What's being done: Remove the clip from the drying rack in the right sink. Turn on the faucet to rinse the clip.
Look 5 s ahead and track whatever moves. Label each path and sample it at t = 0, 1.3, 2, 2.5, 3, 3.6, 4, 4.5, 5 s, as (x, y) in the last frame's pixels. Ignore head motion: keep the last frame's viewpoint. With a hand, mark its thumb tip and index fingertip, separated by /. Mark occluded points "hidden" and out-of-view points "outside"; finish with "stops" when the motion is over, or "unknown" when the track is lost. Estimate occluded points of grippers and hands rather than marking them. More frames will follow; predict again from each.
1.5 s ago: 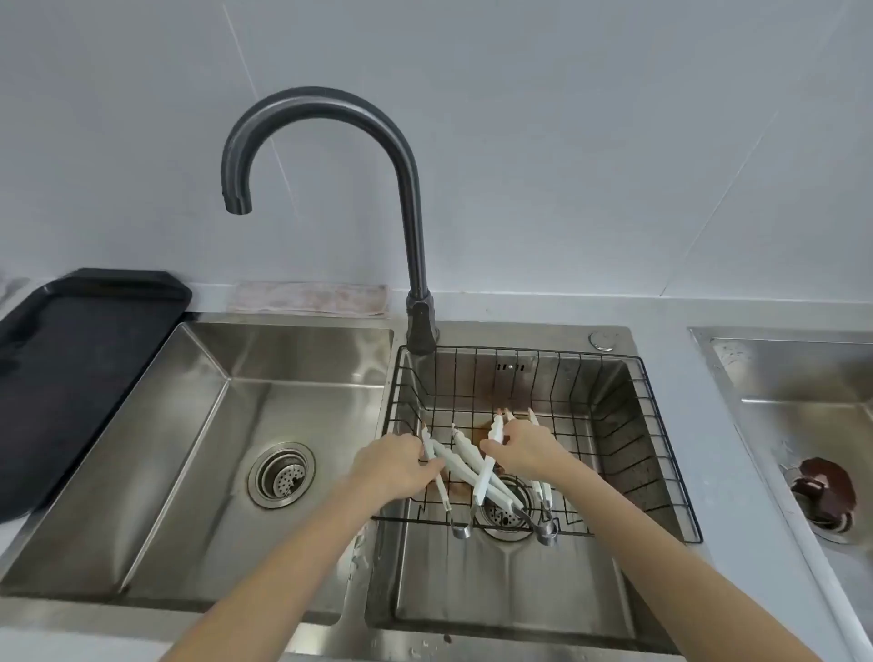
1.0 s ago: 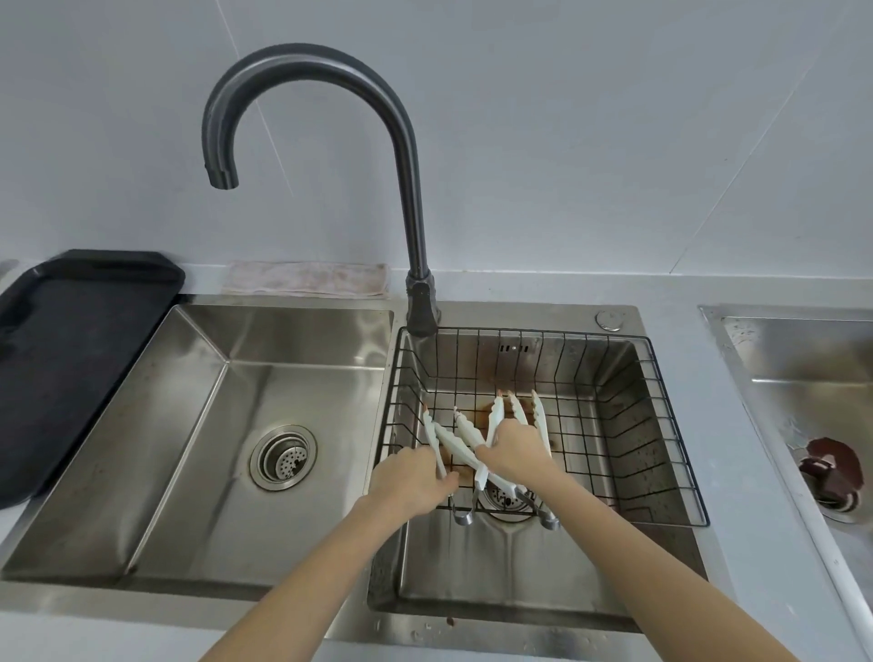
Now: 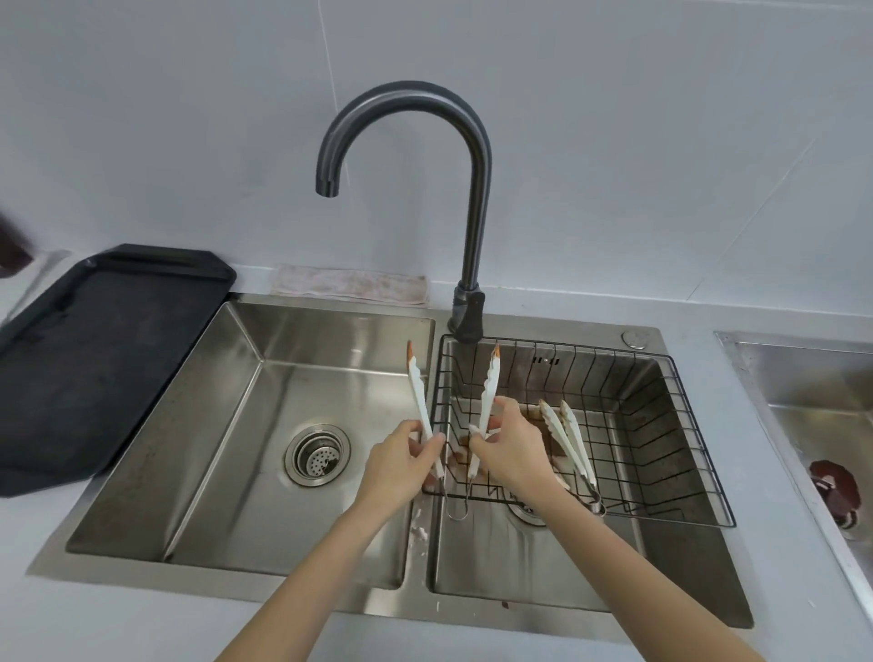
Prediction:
white tongs with metal hinge: (454, 423) (327, 357) (327, 353) (322, 363) (317, 366) (292, 364) (290, 364) (295, 379) (298, 383)
left hand: (438, 428)/(428, 423) (310, 365)/(313, 359) (306, 363)/(310, 355) (301, 373)/(304, 364) (296, 378)/(300, 366) (266, 375)/(267, 361) (264, 373)/(264, 360) (272, 388)/(284, 385) (278, 395)/(286, 389)
right hand: (467, 430)/(481, 396) (452, 306)/(479, 297) (469, 304)/(479, 307) (470, 313)/(479, 315) (414, 300)/(432, 287) (348, 329)/(323, 327) (343, 325)/(327, 330) (348, 306)/(329, 329) (350, 318)/(326, 320)

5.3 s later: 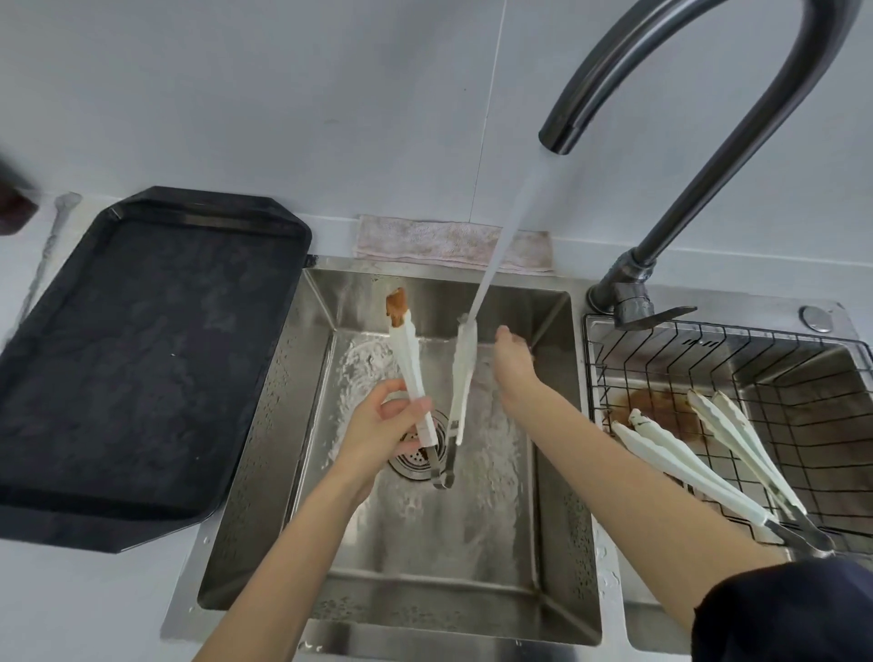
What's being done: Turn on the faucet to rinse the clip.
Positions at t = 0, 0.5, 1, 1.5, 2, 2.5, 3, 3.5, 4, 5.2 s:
white tongs with metal hinge: (436, 386) (452, 359) (452, 371) (463, 378) (473, 373) (456, 339) (421, 341) (441, 385) (446, 425) (449, 442)
left hand: (430, 401)/(424, 387) (454, 377)/(458, 370) (439, 366)/(455, 388) (430, 351)/(426, 390) (452, 357)/(471, 381) (427, 352)/(436, 334) (396, 338)/(393, 324) (416, 379)/(417, 373) (427, 422)/(435, 420) (449, 424)/(438, 388)
right hand: (501, 330)/(490, 339) (457, 324)/(446, 320) (447, 321)/(447, 301) (466, 291)/(454, 287) (482, 301)/(474, 301) (519, 266)/(484, 276) (471, 297)/(457, 297) (468, 362)/(479, 348) (472, 406)/(477, 397) (496, 411)/(506, 378)

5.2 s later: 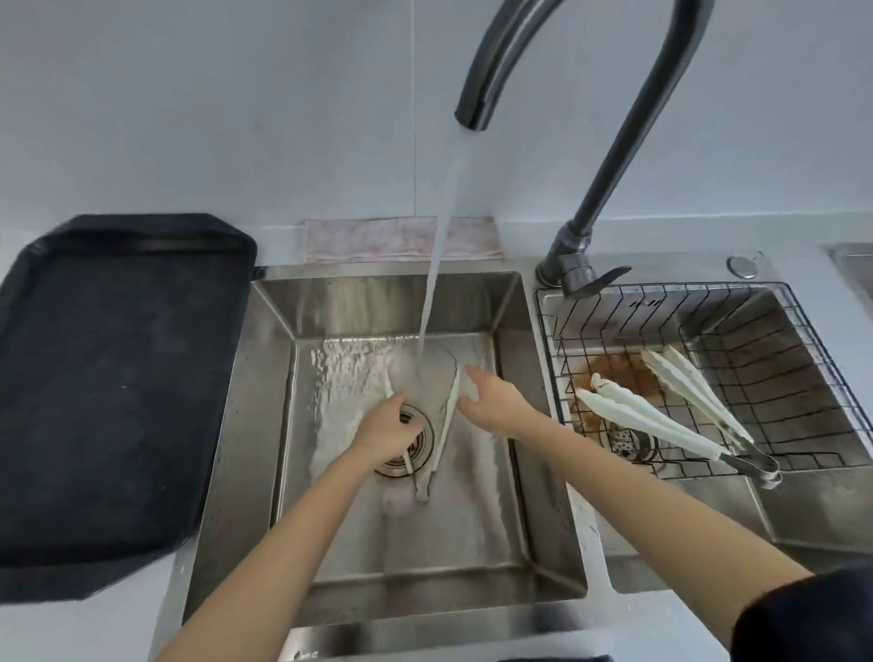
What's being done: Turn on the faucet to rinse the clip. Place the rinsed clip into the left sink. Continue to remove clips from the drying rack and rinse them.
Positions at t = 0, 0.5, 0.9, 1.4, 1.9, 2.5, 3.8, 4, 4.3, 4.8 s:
white tongs with metal hinge: (679, 416) (679, 416) (679, 416) (690, 424) (695, 411) (565, 422) (397, 366) (391, 363) (378, 356) (390, 363)
left hand: (419, 414)/(405, 381) (547, 400)/(529, 355) (659, 422)/(638, 378) (671, 432)/(642, 418) (670, 398)/(645, 386) (532, 433)/(501, 407) (373, 379)/(362, 355) (365, 373)/(352, 356) (359, 364)/(346, 339) (376, 369)/(359, 333)
right hand: (462, 394)/(469, 362) (605, 385)/(590, 347) (705, 395)/(686, 361) (709, 405)/(687, 379) (714, 390)/(699, 370) (583, 412)/(576, 374) (426, 282)/(414, 298) (425, 288)/(406, 297) (421, 293)/(396, 294) (441, 286)/(420, 301)

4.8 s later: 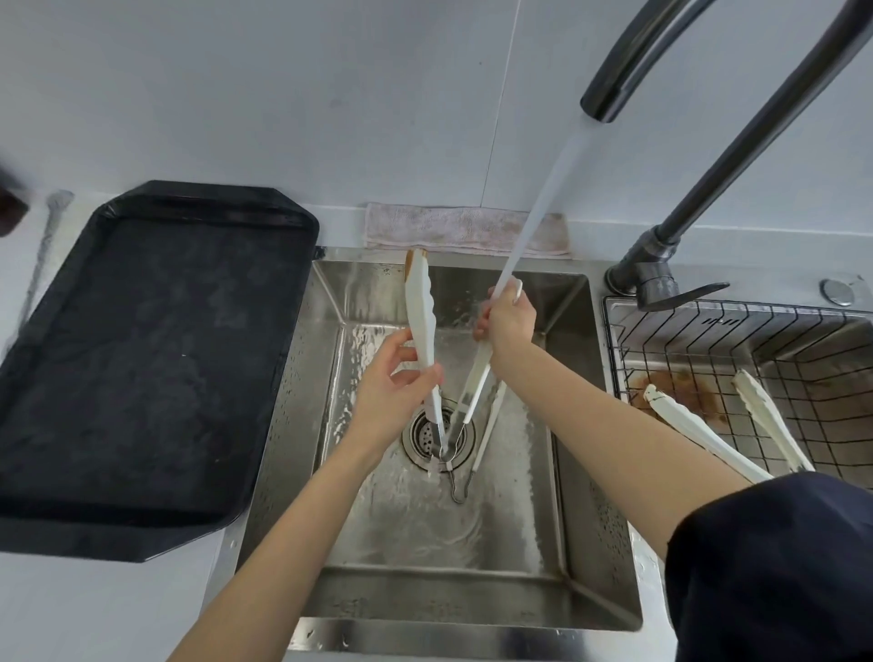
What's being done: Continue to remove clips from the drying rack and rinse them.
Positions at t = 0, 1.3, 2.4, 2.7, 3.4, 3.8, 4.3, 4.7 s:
white tongs with metal hinge: (452, 359) (523, 375) (517, 383) (513, 373) (518, 374) (520, 378) (482, 349) (467, 373)
left hand: (440, 365)/(425, 326) (480, 336)/(496, 344) (505, 307)/(506, 317) (520, 288)/(530, 291) (522, 265)/(532, 279) (506, 250)/(520, 277) (394, 271)/(446, 293) (434, 318)/(420, 308)
right hand: (509, 282)/(485, 296) (573, 255)/(562, 275) (572, 315)/(541, 323) (558, 332)/(524, 334) (578, 322)/(546, 321) (574, 299)/(546, 303) (509, 266)/(501, 274) (497, 290)/(497, 302)

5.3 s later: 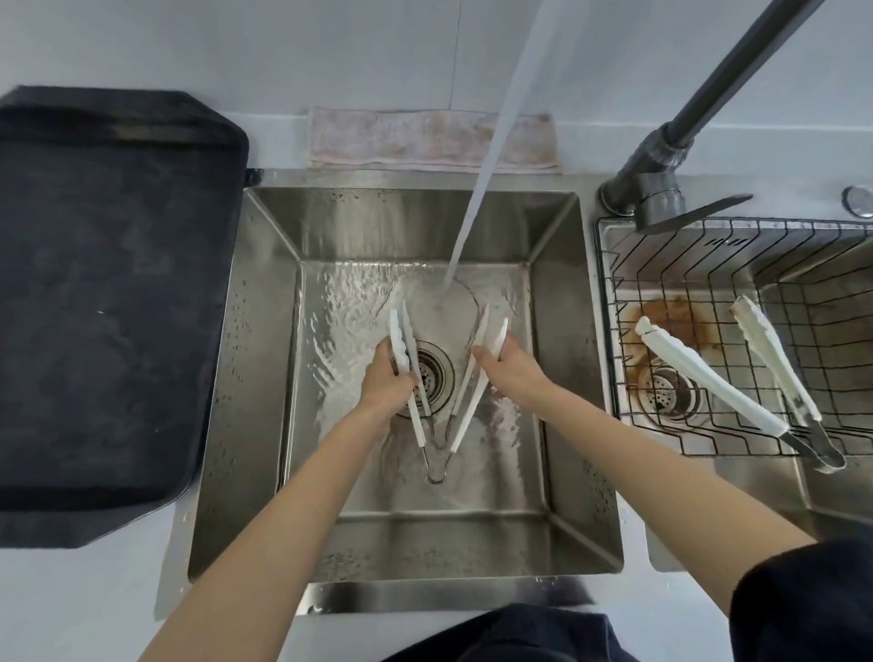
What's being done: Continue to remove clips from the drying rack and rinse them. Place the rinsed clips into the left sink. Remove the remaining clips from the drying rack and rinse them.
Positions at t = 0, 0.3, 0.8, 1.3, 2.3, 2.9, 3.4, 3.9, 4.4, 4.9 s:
white tongs with metal hinge: (750, 378) (750, 378) (750, 378) (750, 378) (750, 378) (750, 378) (743, 376) (771, 359) (671, 369) (505, 391)
left hand: (415, 378)/(400, 336) (414, 380)/(402, 357) (413, 374)/(406, 366) (410, 365)/(410, 352) (636, 332)/(598, 250) (748, 366)/(699, 304) (761, 389)/(689, 333) (765, 378)/(712, 306) (638, 403)/(590, 325) (477, 404)/(443, 342)
right hand: (473, 344)/(495, 334) (478, 359)/(495, 363) (469, 352)/(488, 356) (480, 348)/(495, 338) (669, 338)/(694, 248) (787, 359)/(799, 290) (753, 369)/(756, 328) (792, 348)/(807, 302) (701, 348)/(687, 324) (539, 323)/(527, 322)

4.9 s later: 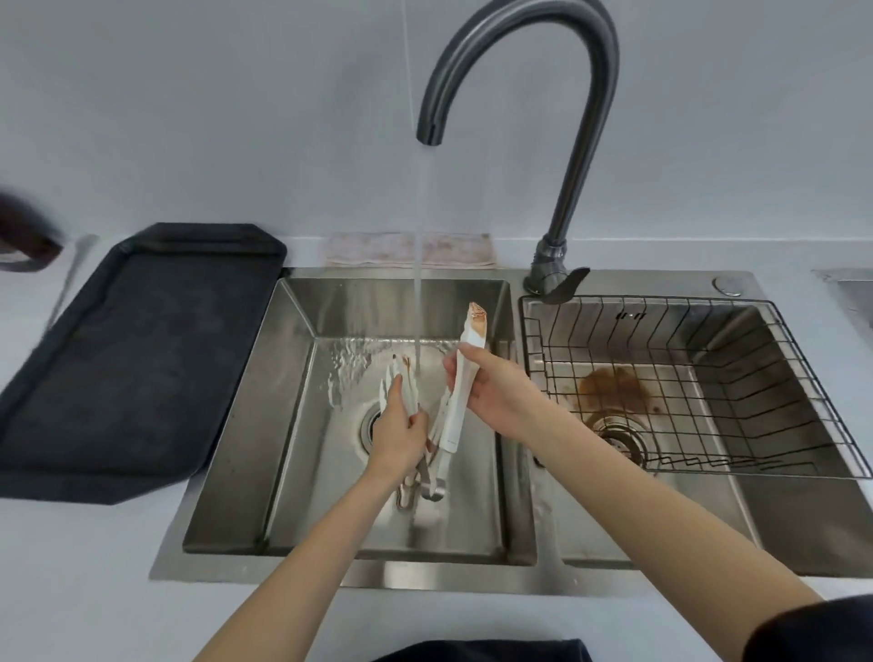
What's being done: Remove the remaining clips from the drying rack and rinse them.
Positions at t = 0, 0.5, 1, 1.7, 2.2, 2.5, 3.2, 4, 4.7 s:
white tongs with metal hinge: (435, 399) (389, 368) (384, 355) (379, 349) (422, 339) (447, 342) (449, 361) (427, 354) (425, 351)
left hand: (417, 411)/(398, 370) (375, 376)/(362, 350) (367, 362)/(338, 327) (358, 337)/(350, 329) (404, 347)/(408, 328) (424, 340)/(433, 337) (418, 283)/(435, 296) (369, 296)/(384, 304) (409, 360)/(401, 346)
right hand: (454, 347)/(449, 349) (417, 310)/(395, 322) (432, 289)/(410, 307) (432, 302)/(418, 297) (411, 282)/(430, 266) (442, 284)/(454, 271) (488, 325)/(462, 343) (449, 295)/(434, 300) (436, 319)/(452, 315)

